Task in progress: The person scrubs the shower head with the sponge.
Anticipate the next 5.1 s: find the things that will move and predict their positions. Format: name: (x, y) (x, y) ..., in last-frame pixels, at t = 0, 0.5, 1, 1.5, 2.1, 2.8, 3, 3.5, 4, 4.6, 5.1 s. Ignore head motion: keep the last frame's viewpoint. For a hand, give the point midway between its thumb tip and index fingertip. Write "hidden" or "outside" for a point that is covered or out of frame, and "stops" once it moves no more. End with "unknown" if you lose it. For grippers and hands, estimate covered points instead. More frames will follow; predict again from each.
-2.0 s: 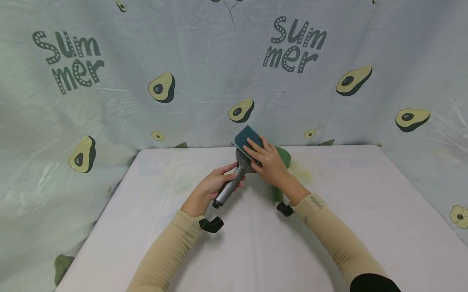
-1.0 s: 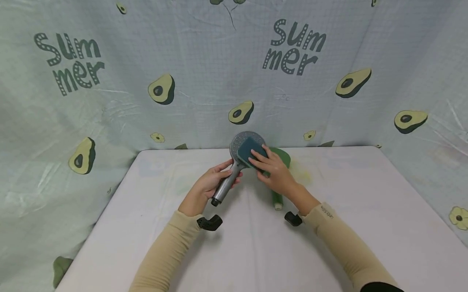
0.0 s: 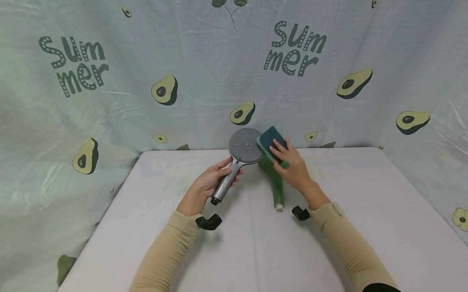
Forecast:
gray shower head: (238, 161) (238, 161) (239, 159) (239, 159) (241, 161) (243, 164) (243, 164) (244, 166) (247, 168) stops
teal and green sponge: (272, 144) (269, 146) (272, 146) (273, 144) (263, 151) (273, 144) (267, 150) (274, 145) (276, 143) (266, 143) (260, 142)
left hand: (229, 162) (229, 163) (230, 162) (230, 160) (233, 162) (234, 166) (234, 166) (233, 168) (237, 170) stops
right hand: (268, 156) (265, 159) (268, 159) (268, 158) (263, 164) (269, 157) (265, 163) (271, 157) (271, 153) (264, 153) (257, 154)

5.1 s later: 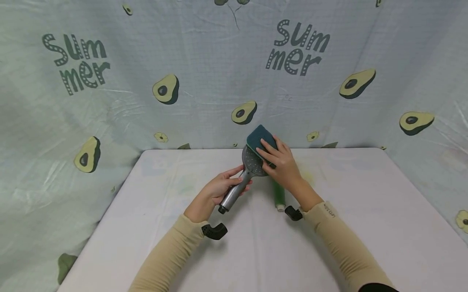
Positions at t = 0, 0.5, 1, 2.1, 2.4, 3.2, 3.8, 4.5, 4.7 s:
gray shower head: (250, 170) (250, 170) (249, 171) (245, 171) (243, 168) (233, 161) (217, 161) stops
teal and green sponge: (262, 142) (257, 146) (259, 147) (255, 154) (258, 152) (267, 152) (262, 158) (253, 169) (254, 171)
left hand: (240, 171) (240, 172) (240, 173) (238, 170) (235, 168) (229, 167) (222, 165) (209, 157) (211, 156)
right hand: (259, 154) (255, 158) (255, 160) (254, 167) (255, 167) (264, 163) (261, 169) (253, 180) (254, 182)

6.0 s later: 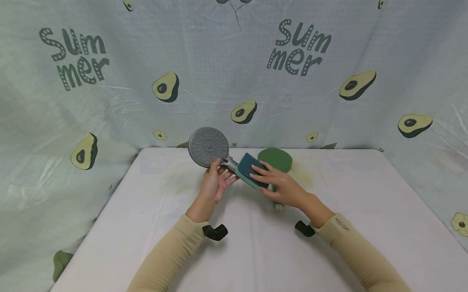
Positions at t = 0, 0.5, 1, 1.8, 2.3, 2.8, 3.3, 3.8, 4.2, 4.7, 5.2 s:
gray shower head: (221, 157) (220, 157) (222, 158) (218, 158) (219, 158) (222, 156) (211, 155) (224, 158) stops
left hand: (219, 157) (217, 157) (219, 158) (215, 158) (215, 157) (218, 155) (209, 153) (221, 157) stops
right hand: (252, 183) (251, 181) (251, 179) (252, 184) (249, 180) (249, 176) (251, 186) (252, 170) (259, 167) (262, 168) (250, 176)

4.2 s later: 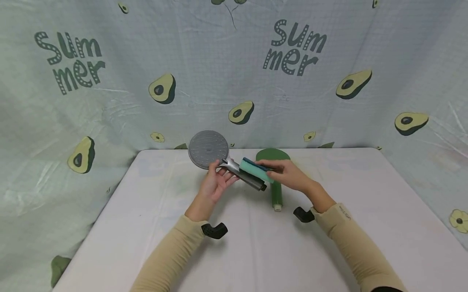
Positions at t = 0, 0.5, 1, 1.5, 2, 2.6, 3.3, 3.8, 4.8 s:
gray shower head: (221, 161) (219, 160) (221, 161) (221, 160) (212, 159) (210, 159) (209, 159) (206, 157) (213, 156)
teal and green sponge: (256, 171) (259, 172) (248, 171) (241, 166) (256, 167) (262, 166) (260, 162) (266, 161) (265, 163)
left hand: (219, 159) (217, 160) (218, 160) (221, 160) (209, 158) (210, 159) (208, 158) (204, 155) (215, 158)
right hand: (258, 168) (260, 168) (248, 177) (241, 181) (253, 176) (262, 173) (260, 172) (266, 170) (265, 168)

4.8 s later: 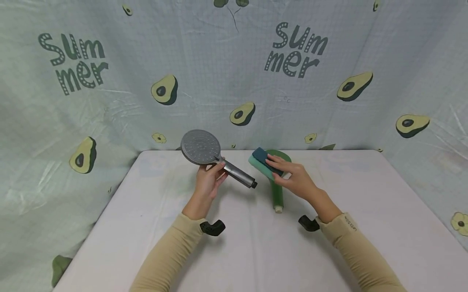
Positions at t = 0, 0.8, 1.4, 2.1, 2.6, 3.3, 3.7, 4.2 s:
teal and green sponge: (266, 164) (262, 165) (261, 166) (261, 167) (262, 167) (257, 172) (255, 175) (252, 174)
left hand: (216, 159) (212, 154) (205, 154) (214, 158) (219, 159) (217, 158) stops
right hand: (267, 169) (263, 172) (263, 172) (262, 173) (264, 173) (259, 178) (256, 183) (250, 185)

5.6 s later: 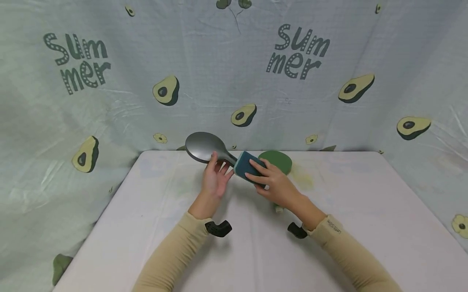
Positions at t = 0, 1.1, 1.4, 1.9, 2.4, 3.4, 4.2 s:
gray shower head: (219, 153) (229, 157) (223, 156) (220, 156) stops
right hand: (247, 181) (252, 170) (257, 170) (252, 181) (253, 182) (254, 181) (253, 187)

